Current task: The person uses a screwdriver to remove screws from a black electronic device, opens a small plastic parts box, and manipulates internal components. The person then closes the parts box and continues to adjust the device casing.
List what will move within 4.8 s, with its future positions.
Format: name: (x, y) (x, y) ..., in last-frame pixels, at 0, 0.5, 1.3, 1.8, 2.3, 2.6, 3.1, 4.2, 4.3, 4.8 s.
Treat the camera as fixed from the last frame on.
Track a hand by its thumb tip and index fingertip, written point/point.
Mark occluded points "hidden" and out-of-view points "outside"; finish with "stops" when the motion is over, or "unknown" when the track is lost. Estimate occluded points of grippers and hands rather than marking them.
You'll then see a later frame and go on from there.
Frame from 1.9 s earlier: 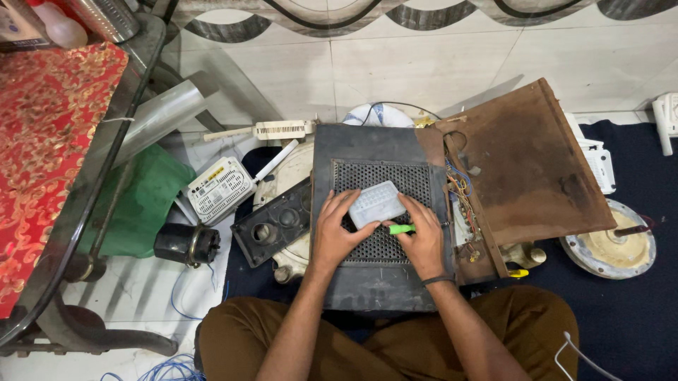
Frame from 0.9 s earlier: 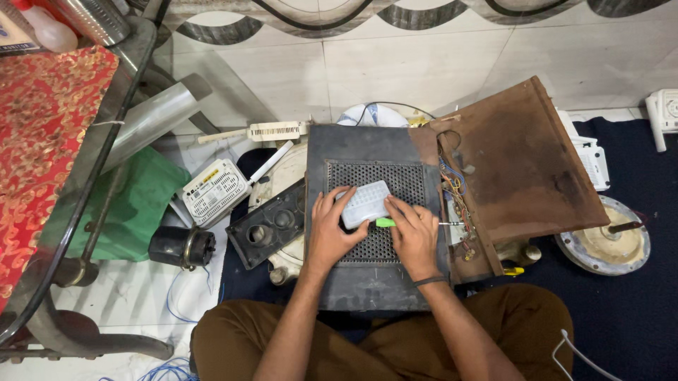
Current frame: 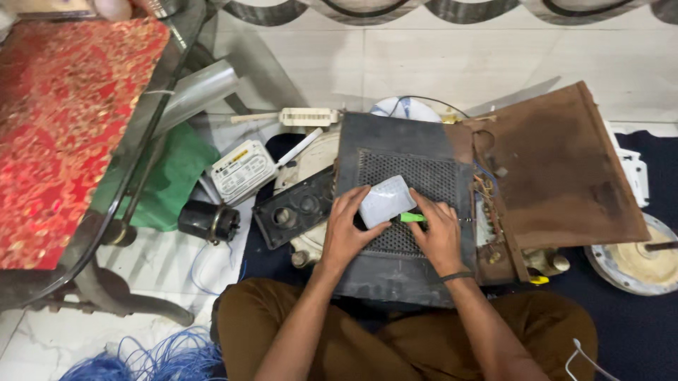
small translucent plastic parts box: (386, 201) (297, 182) (300, 157) (293, 157) (286, 158) stops
green-handled screwdriver: (421, 218) (336, 190) (318, 166) (322, 150) (315, 177) (309, 200) (306, 220) (333, 217) stops
black front panel with circuit board: (297, 208) (297, 208) (297, 208) (297, 208) (304, 214) (301, 200) (307, 204) (298, 175) (303, 176) (315, 199)
left hand: (388, 226)/(367, 186) (306, 206)/(282, 165) (307, 180)/(287, 146) (306, 178)/(294, 148) (295, 200)/(285, 179) (283, 212)/(256, 201) (287, 215)/(253, 195) (253, 194)/(235, 195) (257, 198)/(241, 201) (279, 199)/(281, 227)
right hand: (408, 221)/(412, 190) (330, 199)/(321, 170) (324, 161)/(323, 159) (313, 163)/(313, 160) (303, 180)/(304, 185) (302, 203)/(304, 206) (298, 231)/(303, 222) (310, 218)/(325, 216) stops

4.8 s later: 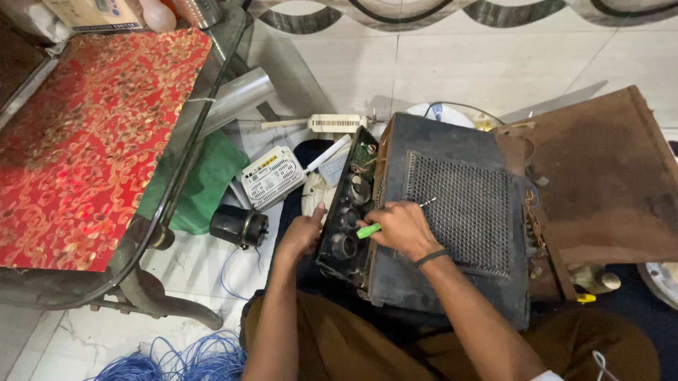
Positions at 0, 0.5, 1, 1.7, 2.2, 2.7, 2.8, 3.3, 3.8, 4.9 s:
green-handled screwdriver: (381, 225) (380, 226) (379, 226) (374, 231) (403, 225) (407, 221) (407, 220) (407, 216) (395, 163) (380, 144)
black front panel with circuit board: (351, 205) (349, 203) (347, 180) (345, 201) (345, 202) (348, 205) (348, 206) (349, 208) (354, 206) (359, 203)
left hand: (323, 204)/(322, 233) (338, 201)/(354, 211) (343, 209)/(340, 212) (323, 220)/(328, 227) (333, 210)/(338, 213) (341, 224)/(343, 220) (340, 225)/(342, 219) (332, 207)/(344, 216) (343, 192)/(335, 191) (351, 197)/(349, 187)
right hand: (358, 226)/(372, 224) (358, 225)/(371, 222) (356, 229)/(371, 224) (354, 230)/(367, 227) (393, 228)/(391, 217) (400, 227)/(398, 214) (400, 226)/(397, 213) (400, 222)/(398, 211) (390, 162)/(385, 153) (368, 141)/(371, 148)

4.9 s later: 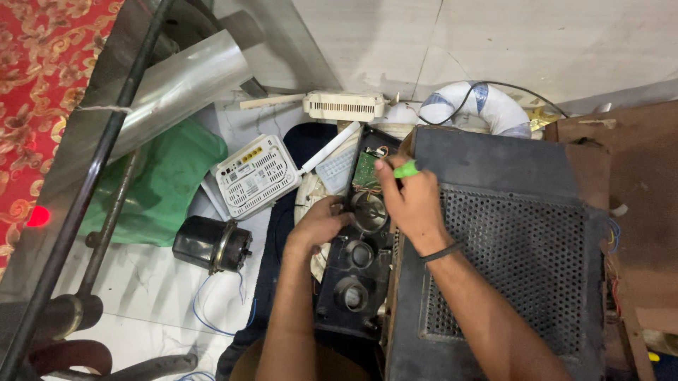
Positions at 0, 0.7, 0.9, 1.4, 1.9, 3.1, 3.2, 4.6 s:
green-handled screwdriver: (398, 166) (415, 163) (406, 165) (404, 162) (400, 161) (466, 154) (464, 156) (477, 170)
black front panel with circuit board: (362, 235) (359, 237) (360, 238) (361, 231) (362, 227) (383, 230) (384, 231) (364, 229)
left hand: (351, 218)/(348, 201) (341, 223)/(342, 205) (356, 203)/(344, 190) (350, 194)/(350, 181) (351, 190)/(355, 176) (394, 202)/(386, 178) (391, 203)/(387, 180) (369, 204)/(358, 190)
right hand: (381, 162)/(384, 170) (400, 149)/(400, 160) (388, 154)/(398, 158) (388, 155)/(403, 156) (386, 158)/(401, 157) (467, 145)/(456, 131) (466, 149)/(453, 139) (497, 161)/(476, 154)

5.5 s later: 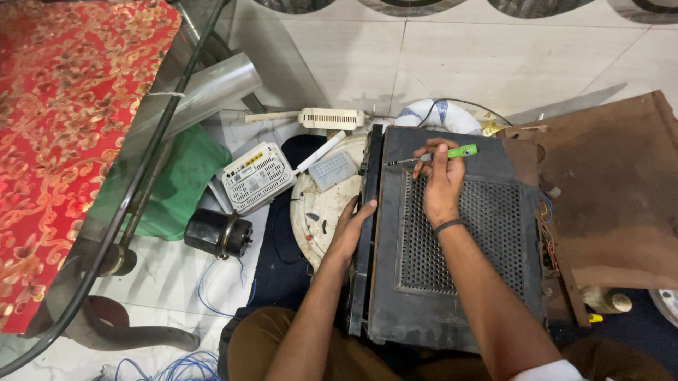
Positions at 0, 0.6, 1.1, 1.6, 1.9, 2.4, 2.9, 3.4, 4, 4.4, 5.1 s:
green-handled screwdriver: (433, 157) (433, 155) (431, 153) (432, 153) (432, 152) (432, 153) (431, 152) (432, 153) (414, 182) (407, 192) (382, 228)
left hand: (372, 203)/(359, 197) (380, 203)/(358, 196) (370, 198)/(361, 190) (370, 200)/(363, 192) (373, 207)/(367, 192) (373, 221)/(367, 200) (373, 223)/(365, 206) (372, 228)/(365, 210) (373, 232)/(361, 207) (375, 230)/(361, 201) (368, 237)/(365, 214)
right hand: (444, 145)/(431, 143) (443, 144)/(430, 142) (441, 143)/(428, 141) (440, 142)/(427, 142) (442, 141)/(429, 141) (442, 141)/(429, 139) (441, 140)/(426, 140) (443, 141)/(429, 142) (408, 179)/(399, 176) (396, 191)/(389, 189) (386, 243)/(370, 224)

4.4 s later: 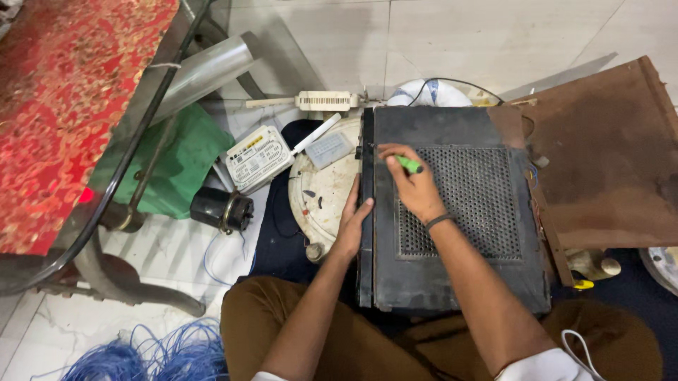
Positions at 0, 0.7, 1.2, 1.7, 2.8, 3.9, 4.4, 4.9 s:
green-handled screwdriver: (399, 159) (376, 194) (378, 185) (375, 208) (376, 241) (389, 233) (392, 231) (405, 226)
black front panel with circuit board: (367, 206) (365, 201) (364, 203) (367, 198) (370, 181) (367, 177) stops
left hand: (372, 199)/(360, 175) (367, 208)/(364, 188) (364, 209)/(360, 188) (363, 211)/(362, 193) (355, 218)/(361, 199) (346, 214)/(360, 201) (360, 218)/(361, 199) (362, 214)/(361, 195)
right hand: (389, 158)/(383, 157) (380, 208)/(364, 190) (367, 188)/(367, 178) (373, 211)/(364, 201) (366, 236)/(364, 223) (378, 227)/(374, 222) (380, 225)/(377, 221) (398, 220)/(387, 215)

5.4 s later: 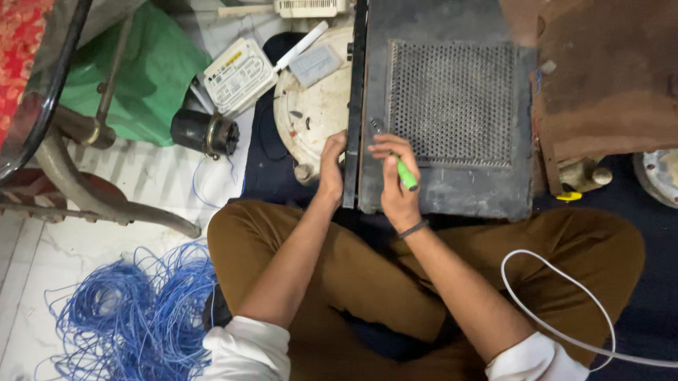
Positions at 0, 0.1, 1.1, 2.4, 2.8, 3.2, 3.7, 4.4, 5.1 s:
green-handled screwdriver: (396, 161) (393, 161) (389, 52) (393, 23) (391, 24) (395, 21) stops
black front panel with circuit board: (356, 104) (354, 104) (359, 118) (363, 129) (361, 132) (358, 122) (356, 119) (359, 122) (361, 135)
left hand: (341, 138)/(350, 131) (333, 129)/(344, 130) (357, 80)/(351, 60) (369, 80)/(356, 60) (344, 73)/(355, 63) (344, 88)/(349, 67) (338, 90)/(350, 70) (340, 87)/(343, 68) (350, 65)/(357, 66)
right hand: (389, 154)/(377, 148) (387, 157)/(374, 151) (369, 63)/(372, 45) (385, 25)/outside (384, 23)/(389, 2) (388, 20)/(392, 6) stops

